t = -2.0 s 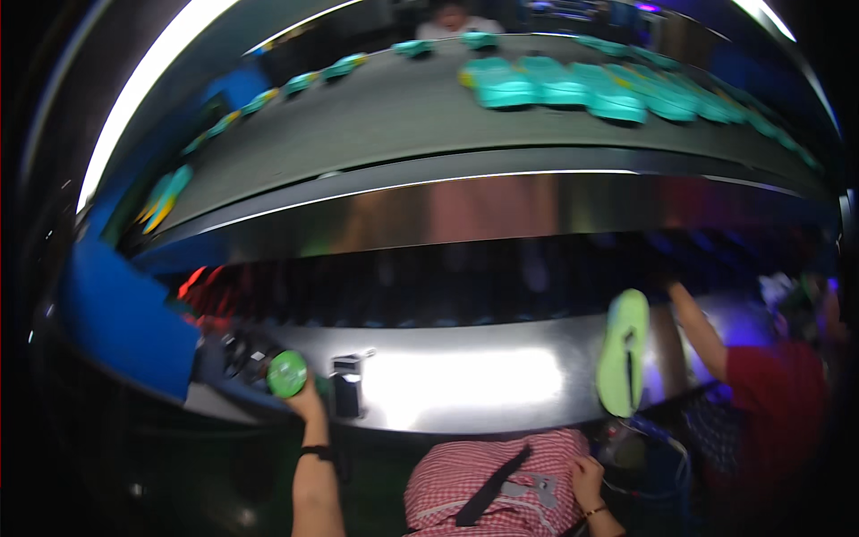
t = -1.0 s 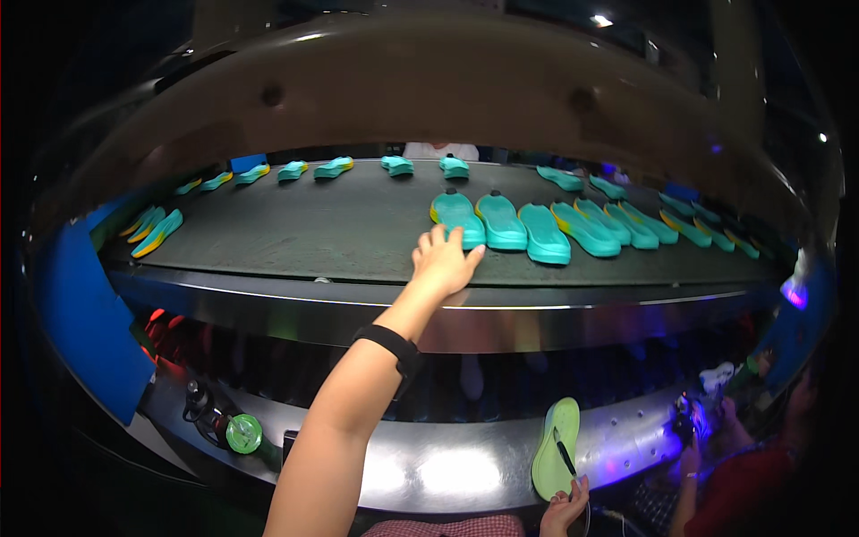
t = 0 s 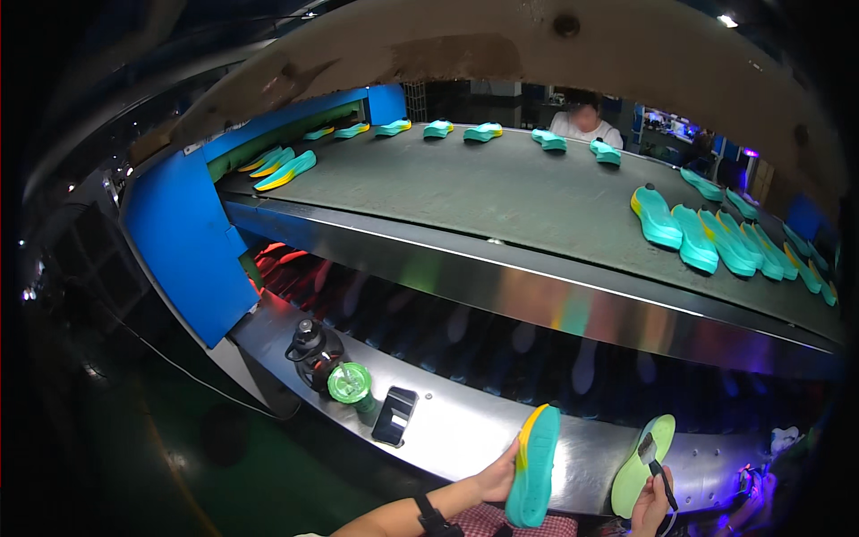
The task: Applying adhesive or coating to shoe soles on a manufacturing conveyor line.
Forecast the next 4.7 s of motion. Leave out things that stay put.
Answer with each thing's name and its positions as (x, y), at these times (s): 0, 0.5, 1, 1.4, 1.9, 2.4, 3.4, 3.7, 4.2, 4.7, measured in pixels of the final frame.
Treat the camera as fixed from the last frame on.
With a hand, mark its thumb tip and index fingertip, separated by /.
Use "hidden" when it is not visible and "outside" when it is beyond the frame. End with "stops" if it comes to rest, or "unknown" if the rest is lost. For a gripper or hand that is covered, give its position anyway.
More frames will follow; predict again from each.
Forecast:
black glue brush with tube: (658, 470) (592, 481) (605, 456) (576, 526) (610, 481) (616, 507) (613, 514) (621, 522) (638, 522) outside
teal and yellow shoe sole: (533, 466) (546, 485) (550, 485) (525, 457) (552, 477) (539, 438) (610, 455) (608, 482) (583, 493) (562, 474)
left hand: (521, 439)/(551, 451) (525, 450)/(570, 464) (526, 449)/(576, 463) (503, 426)/(551, 440) (526, 434)/(579, 446) (500, 412)/(571, 417) (563, 460)/(584, 462) (586, 469)/(594, 482) (570, 465)/(571, 482) (539, 432)/(561, 447)
right hand: (661, 479)/(663, 468) (592, 486)/(595, 475) (593, 458)/(596, 449) (555, 523)/(557, 508) (593, 495)/(594, 480) (589, 519)/(595, 503) (593, 530)/(594, 514) (610, 536)/(610, 522) outside/(617, 526) outside/(612, 532)

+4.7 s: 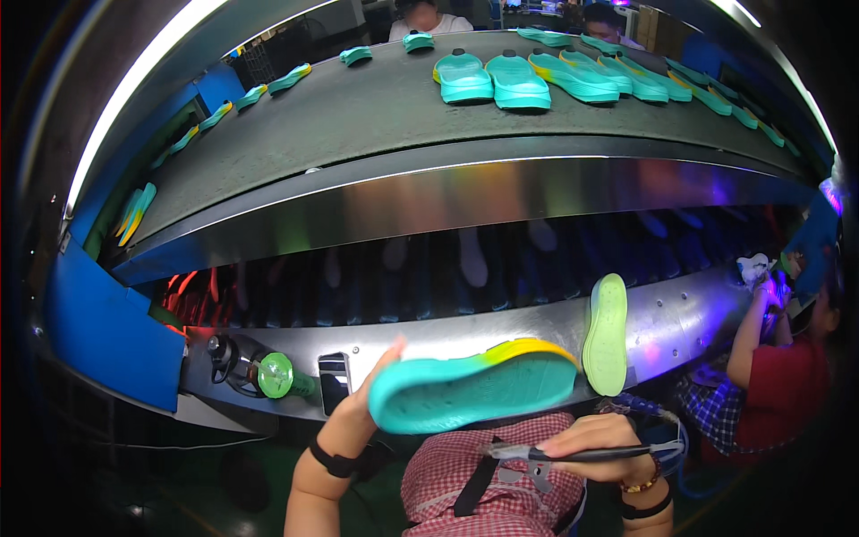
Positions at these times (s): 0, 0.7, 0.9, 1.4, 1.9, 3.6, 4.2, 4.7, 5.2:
black glue brush with tube: (570, 455) (551, 420) (550, 466) (558, 410) (564, 418) (568, 428) (624, 352) (649, 370) (606, 370)
teal and yellow shoe sole: (472, 388) (468, 380) (453, 371) (484, 327) (495, 320) (514, 367) (157, 177) stops
left hand: (408, 355)/(454, 360) (409, 352)/(480, 334) (391, 354)/(468, 326) (426, 356)/(499, 330) (441, 353)/(500, 331) (483, 373)/(509, 369) (201, 204)/(229, 174) outside unknown
right hand: (555, 464)/(550, 447) (528, 444)/(526, 425) (529, 465)/(524, 449) (556, 426)/(551, 410) (550, 441)/(546, 420) (569, 419)/(562, 407) (631, 352)/(614, 348) (657, 370)/(643, 364) (609, 372)/(601, 363)

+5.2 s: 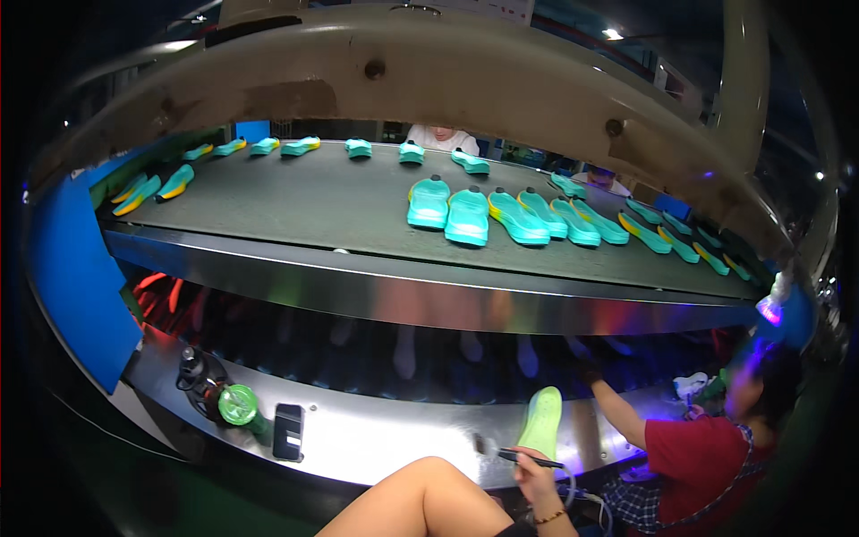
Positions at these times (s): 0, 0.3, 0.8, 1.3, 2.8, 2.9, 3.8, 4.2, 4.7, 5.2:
black glue brush with tube: (519, 456) (524, 450) (548, 458) (548, 455) (522, 469) (517, 477) (517, 471) (528, 498) (536, 493) (539, 484)
teal and yellow shoe sole: (428, 203) (428, 203) (418, 201) (350, 375) (428, 424) (428, 423) (468, 405) (504, 450) (484, 471) (440, 452)
left hand: outside (577, 502)/(601, 493) (425, 228)/(412, 217) (325, 386)/(378, 381) (397, 404)/(461, 405) (393, 403)/(459, 403) (430, 419)/(478, 412) (470, 444)/(493, 453) (480, 448)/(486, 459) (417, 406)/(478, 420)
right hand: (522, 458)/(516, 451) (522, 452)/(520, 450) (548, 460)/(550, 452) (549, 456)/(550, 448) (507, 487)/(505, 473) (505, 489)/(503, 476) (514, 483)/(510, 470) (524, 510)/(515, 497) (538, 505)/(530, 495) (532, 494)/(530, 480)

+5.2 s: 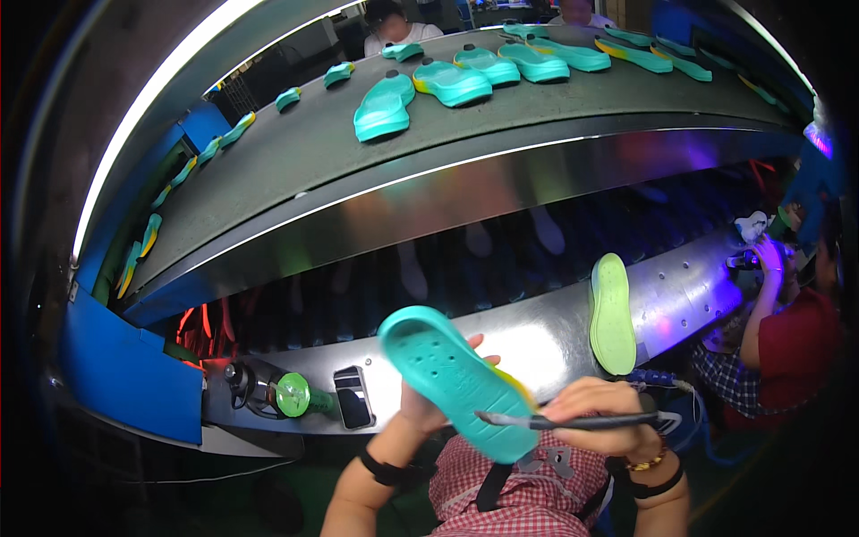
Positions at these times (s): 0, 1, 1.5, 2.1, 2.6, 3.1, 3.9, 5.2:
black glue brush with tube: (564, 422) (553, 449) (553, 411) (559, 439) (570, 433) (598, 393) (593, 333) (611, 357)
teal and yellow shoe sole: (459, 383) (441, 365) (458, 327) (479, 314) (540, 389) (519, 378) (518, 362) (164, 213)
left hand: (401, 344)/(478, 341) (364, 349)/(454, 318) (421, 359)/(476, 325) (436, 337)/(494, 319) (518, 376)/(537, 375) (500, 370)/(517, 368) (502, 364)/(529, 356) (337, 149)/(308, 115)
right hand: (556, 435)/(550, 417) (547, 456)/(537, 442) (544, 423)/(541, 407) (551, 452)/(543, 438) (582, 441)/(559, 439) (607, 405)/(588, 397) (584, 338)/(585, 326) (605, 367)/(598, 351)

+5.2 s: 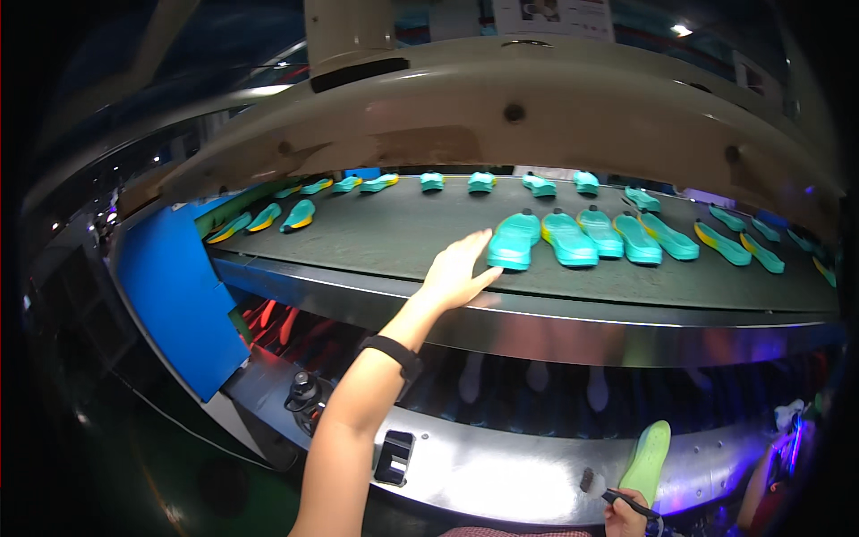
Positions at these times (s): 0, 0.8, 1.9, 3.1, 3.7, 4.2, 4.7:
black glue brush with tube: (620, 498) (627, 491) (592, 509) (598, 518) (607, 533) (630, 515) (639, 533)
teal and yellow shoe sole: (514, 240) (435, 436) (539, 496) (568, 448) (586, 506) (569, 492) (541, 472)
left hand: (498, 270)/(485, 231) (431, 437)/(479, 426) (532, 459)/(579, 467) (535, 461)/(572, 457) (579, 485)/(585, 494) (561, 462)/(575, 480) (538, 431)/(569, 442)
right hand: (612, 504)/(612, 491) (627, 498)/(629, 486) (579, 516)/(577, 504) (593, 527)/(592, 511) outside/(594, 530) (625, 527)/(621, 514) outside/(626, 522)

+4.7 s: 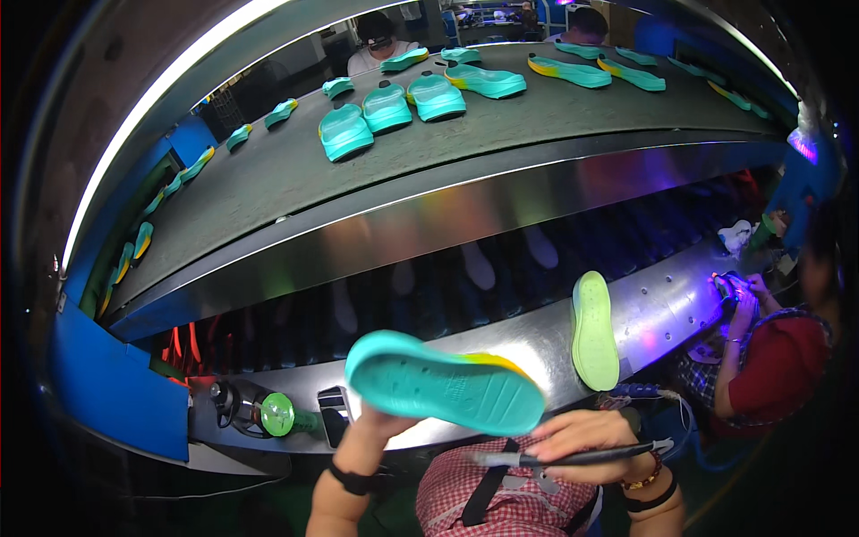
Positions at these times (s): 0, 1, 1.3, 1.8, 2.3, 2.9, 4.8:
black glue brush with tube: (564, 458) (537, 436) (538, 420) (544, 426) (549, 429) (573, 422) (606, 370)
teal and yellow shoe sole: (446, 385) (450, 376) (447, 356) (473, 333) (524, 350) (527, 395) (113, 226)
teal and yellow shoe sole: (345, 132) (345, 132) (345, 132) (345, 132) (345, 132) (345, 132) (305, 212)
left hand: (386, 358)/(437, 355) (387, 366)/(452, 342) (393, 371)/(459, 342) (419, 375)/(473, 344) (459, 367)/(500, 361) (493, 392)/(508, 393) (269, 243)/(260, 225)
right hand: (545, 466)/(537, 449) (527, 458)/(519, 440) (539, 431)/(532, 415) (532, 443)/(518, 426) (543, 453)/(529, 440) (581, 429)/(557, 424) (603, 376)/(596, 363)

